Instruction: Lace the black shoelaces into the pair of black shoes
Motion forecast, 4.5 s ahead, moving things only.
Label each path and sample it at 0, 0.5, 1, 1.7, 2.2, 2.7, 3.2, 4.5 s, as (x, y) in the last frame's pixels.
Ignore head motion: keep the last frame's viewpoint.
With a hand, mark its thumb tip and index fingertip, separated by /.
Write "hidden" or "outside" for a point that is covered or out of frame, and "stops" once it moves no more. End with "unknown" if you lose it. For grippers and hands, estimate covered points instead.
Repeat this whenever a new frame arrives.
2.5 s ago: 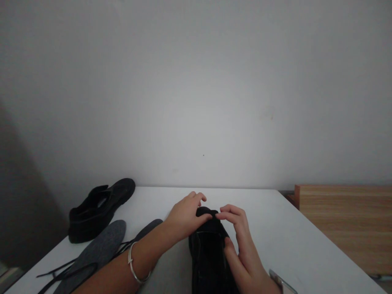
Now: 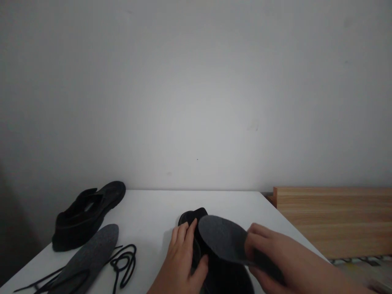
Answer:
black leather shoe: (214, 265) (206, 244) (199, 244) (200, 246) (202, 243) (202, 236) (199, 231) (187, 255)
dark gray insole: (236, 243) (216, 266) hidden hidden hidden hidden hidden (186, 266)
left hand: (202, 257)/(196, 222) (201, 264)/(194, 222) (199, 265)/(194, 223) (196, 263)/(194, 223) (196, 262)/(195, 224) (196, 263)/(195, 224) (184, 250)/(194, 219) (121, 245)/(125, 249)
right hand: (252, 264)/(247, 265) (232, 270)/(234, 290) (211, 252)/(205, 255) (211, 254)/(206, 251) (216, 258)/(209, 256) (211, 272)/(199, 258) (209, 287)/(191, 255) (213, 214)/(211, 226)

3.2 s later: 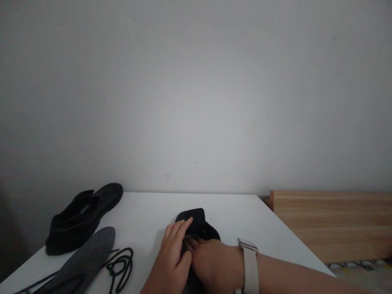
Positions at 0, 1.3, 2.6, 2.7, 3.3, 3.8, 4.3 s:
black leather shoe: (199, 233) (186, 258) (186, 258) (186, 258) (184, 243) (188, 238) (188, 238)
black shoelace: (119, 267) (127, 267) (194, 214) (190, 221) (189, 217) stops
left hand: (183, 253)/(193, 221) (120, 246)/(124, 251) (77, 205)/(86, 199) (90, 199)/(101, 190) (177, 210)/(181, 212) (161, 206)/(169, 206) (165, 214)/(167, 220)
right hand: (209, 290)/(190, 257) (213, 216)/(211, 228) (265, 182)/(265, 185) (249, 187)/(249, 186) (197, 240)/(185, 241) (221, 209)/(225, 186) (214, 218)/(210, 201)

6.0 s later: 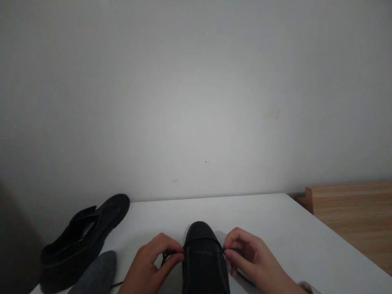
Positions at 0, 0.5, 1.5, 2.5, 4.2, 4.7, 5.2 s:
black leather shoe: (204, 261) (204, 261) (197, 261) (202, 271) (207, 266) (205, 265) hidden
black shoelace: (205, 238) (204, 238) (172, 258) (198, 249) hidden hidden hidden
left hand: (182, 253)/(182, 256) (180, 254)/(187, 257) (179, 257)/(187, 254) (176, 264)/(185, 255) (195, 286)/(197, 244) (196, 285)/(197, 241) unknown
right hand: (222, 249)/(226, 251) (224, 253)/(224, 259) (211, 257)/(199, 255) (194, 231)/(191, 233) unknown

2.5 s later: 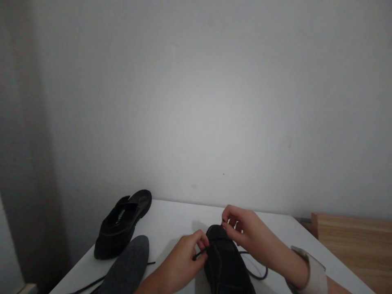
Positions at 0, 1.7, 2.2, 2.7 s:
black shoelace: (225, 243) hidden hidden (326, 217)
left hand: (202, 255)/(210, 249) (220, 273)/(221, 240) (221, 273)/(222, 238) unknown

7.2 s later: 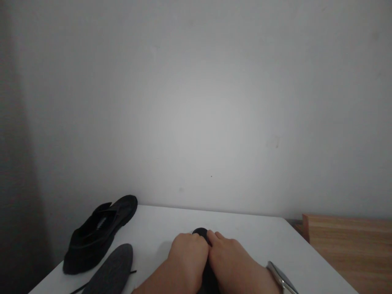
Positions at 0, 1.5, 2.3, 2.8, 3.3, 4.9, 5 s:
black leather shoe: (208, 270) (207, 260) (208, 259) (211, 260) (215, 263) (208, 253) (208, 255)
left hand: (195, 264)/(203, 263) (197, 262)/(189, 268) (203, 272)/(191, 281) (206, 277)/(197, 286) (199, 255)/(185, 266) (202, 277)/(194, 281) (203, 268)/(196, 275)
right hand: (214, 257)/(201, 253) (219, 268)/(226, 257) unknown

